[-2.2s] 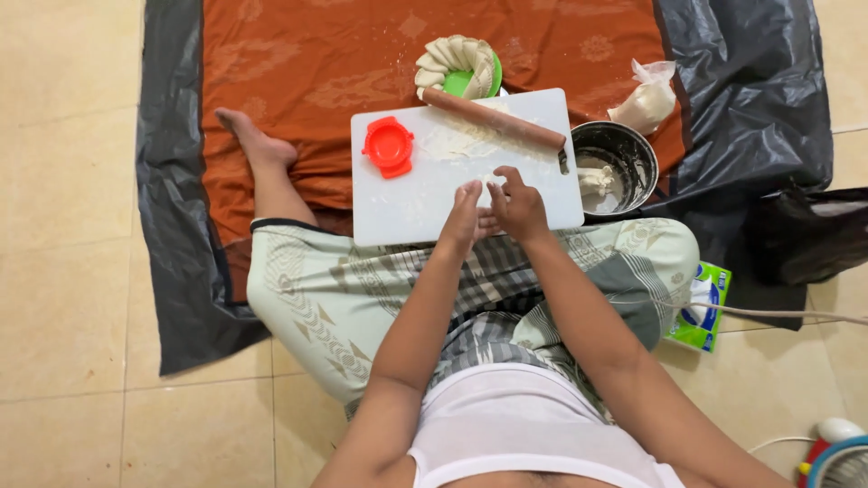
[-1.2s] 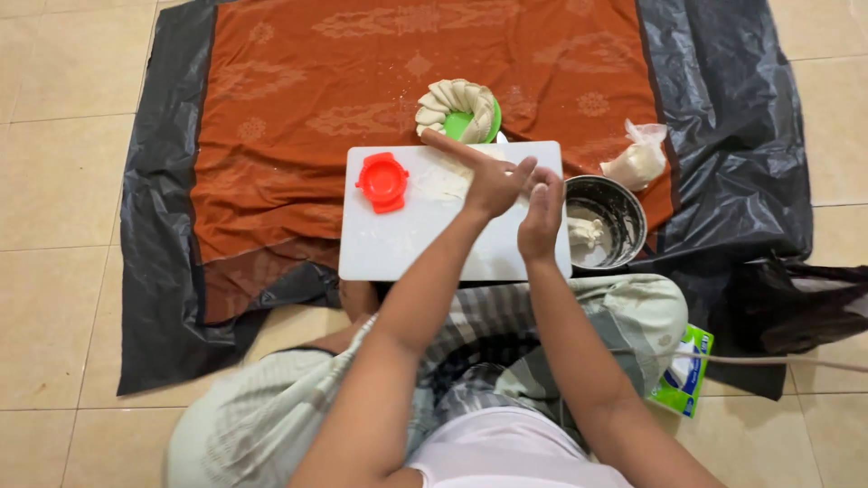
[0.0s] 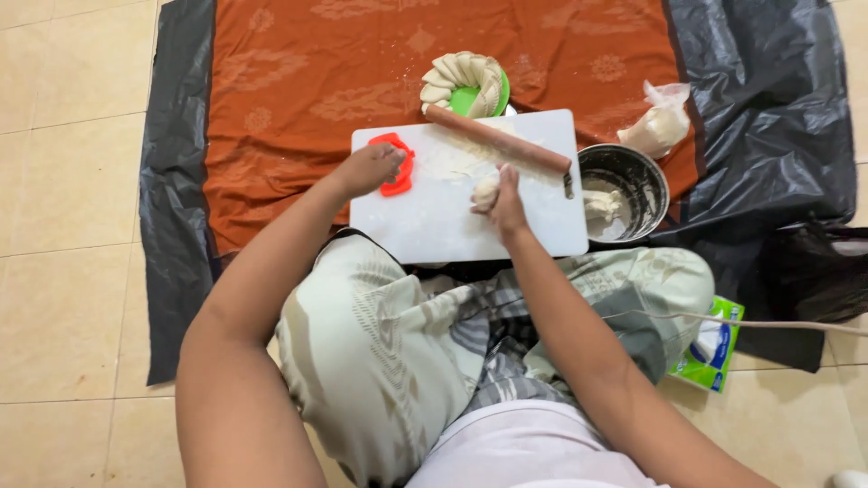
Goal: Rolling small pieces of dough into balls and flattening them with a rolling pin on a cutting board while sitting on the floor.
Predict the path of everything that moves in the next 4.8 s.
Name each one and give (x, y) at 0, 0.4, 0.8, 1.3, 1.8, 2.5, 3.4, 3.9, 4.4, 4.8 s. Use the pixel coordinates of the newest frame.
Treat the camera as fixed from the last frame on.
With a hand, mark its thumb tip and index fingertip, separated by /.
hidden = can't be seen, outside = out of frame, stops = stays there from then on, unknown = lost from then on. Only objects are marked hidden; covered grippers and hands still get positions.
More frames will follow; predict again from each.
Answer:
small white dough ball: (484, 192) (434, 153) (438, 166) (443, 181) (438, 186) (458, 175) (434, 177) (454, 177) (418, 193) (428, 189)
left hand: (402, 156)/(401, 160) (434, 153)/(429, 149) (474, 152)/(449, 175) (429, 156)/(438, 162) (423, 172)/(439, 163) (450, 178)/(454, 163) (419, 162)/(432, 160) (436, 172)/(448, 162) (428, 164)/(425, 191) (421, 164)/(441, 170)
right hand: (509, 165)/(497, 164) (468, 155)/(456, 142) (494, 156)/(479, 140) (449, 165)/(447, 174) (452, 180)/(441, 178) (485, 166)/(473, 159) (435, 169)/(441, 169) (483, 169)/(473, 160) (438, 189)/(430, 170) (448, 174)/(445, 176)

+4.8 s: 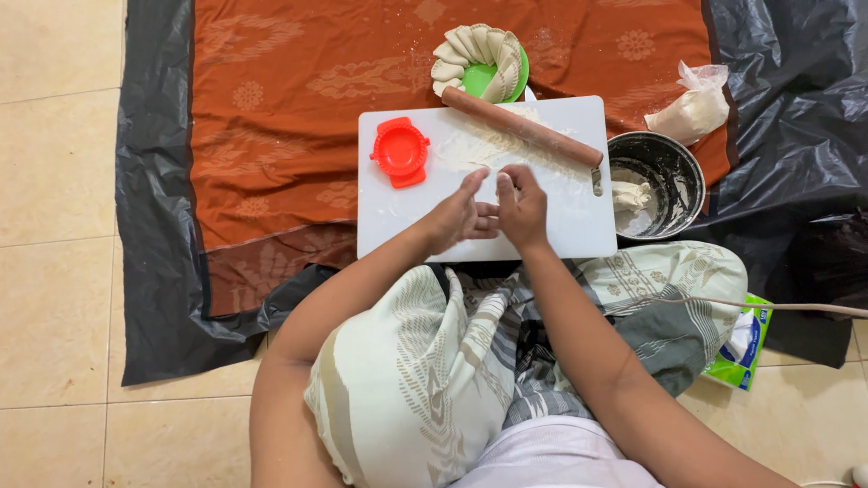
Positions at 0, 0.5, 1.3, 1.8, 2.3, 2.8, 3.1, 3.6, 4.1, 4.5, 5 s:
small white dough ball: (481, 192) (497, 187) (508, 206) (515, 218) (477, 209) (508, 214) (526, 217) (503, 216) (477, 216) (507, 214) (521, 210)
left hand: (478, 166)/(490, 169) (498, 193)/(503, 170) (481, 174)/(496, 175) (494, 191)/(501, 185) (482, 182)/(482, 202) (483, 185)/(496, 179) (485, 191)/(483, 178) (469, 182)/(473, 187) (470, 170)/(484, 189) (482, 189)/(493, 179) (485, 191)/(490, 183)
right hand: (502, 176)/(497, 177) (521, 190)/(507, 169) (520, 185)/(500, 201) (557, 187)/(533, 185) (507, 210)/(494, 197) (511, 185)/(499, 197) (500, 204)/(519, 206) (516, 202)/(496, 183) (488, 219)/(478, 192) (491, 204)/(495, 196) (498, 200)/(517, 197)

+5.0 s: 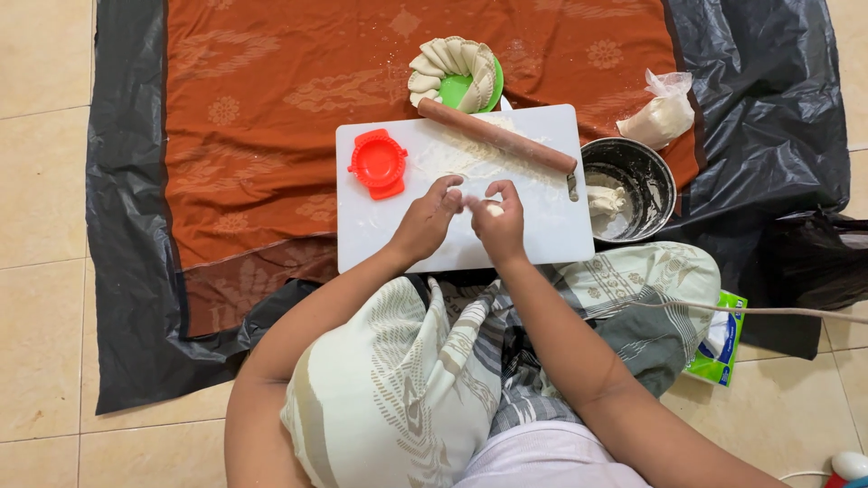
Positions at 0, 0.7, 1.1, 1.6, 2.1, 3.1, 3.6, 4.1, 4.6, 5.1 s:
small white dough ball: (494, 207) hidden hidden (475, 222) (482, 220) (498, 215) (462, 219) (428, 222) (462, 206) (487, 219)
left hand: (456, 190)/(461, 182) (458, 190)/(453, 212) (447, 179)/(447, 183) (450, 190)/(468, 186) (444, 189)/(437, 212) (452, 189)/(462, 188) (425, 178)/(432, 188) (424, 176)/(436, 206) (451, 187)/(453, 186) (448, 194)/(456, 194)
right hand: (471, 198)/(489, 194) (468, 214)/(468, 190) (454, 205)/(457, 210) (493, 192)/(480, 192) (468, 208)/(451, 204) (469, 207)/(486, 203) (469, 213)/(457, 181) (456, 218)/(446, 195) (462, 204)/(457, 196) (476, 201)/(487, 188)

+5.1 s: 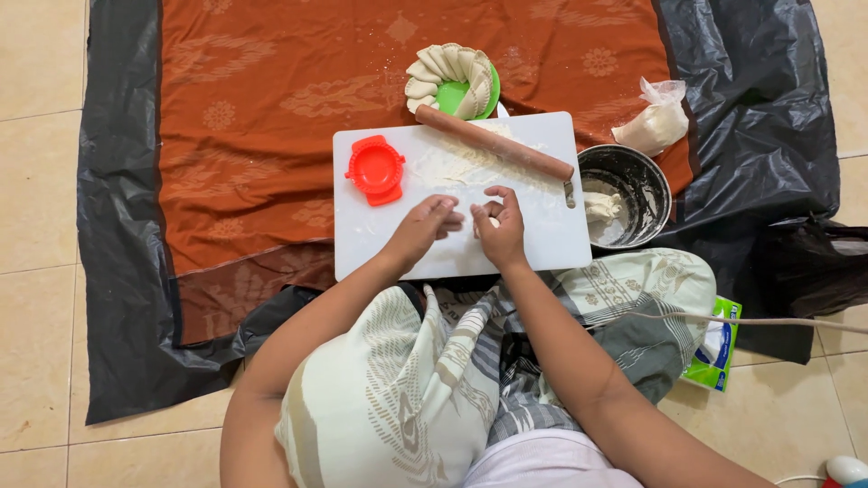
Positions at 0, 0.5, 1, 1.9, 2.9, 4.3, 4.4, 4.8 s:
small white dough ball: (487, 225) (454, 206) (443, 223) (498, 221) hidden (448, 224) (454, 225) (479, 230)
right hand: (476, 207)/(486, 194) (489, 207)/(468, 190) (488, 213)/(463, 194) (477, 210)/(487, 208) (459, 217)/(446, 210) (457, 222)/(446, 212) (465, 215)/(453, 223) (457, 222)/(470, 212)

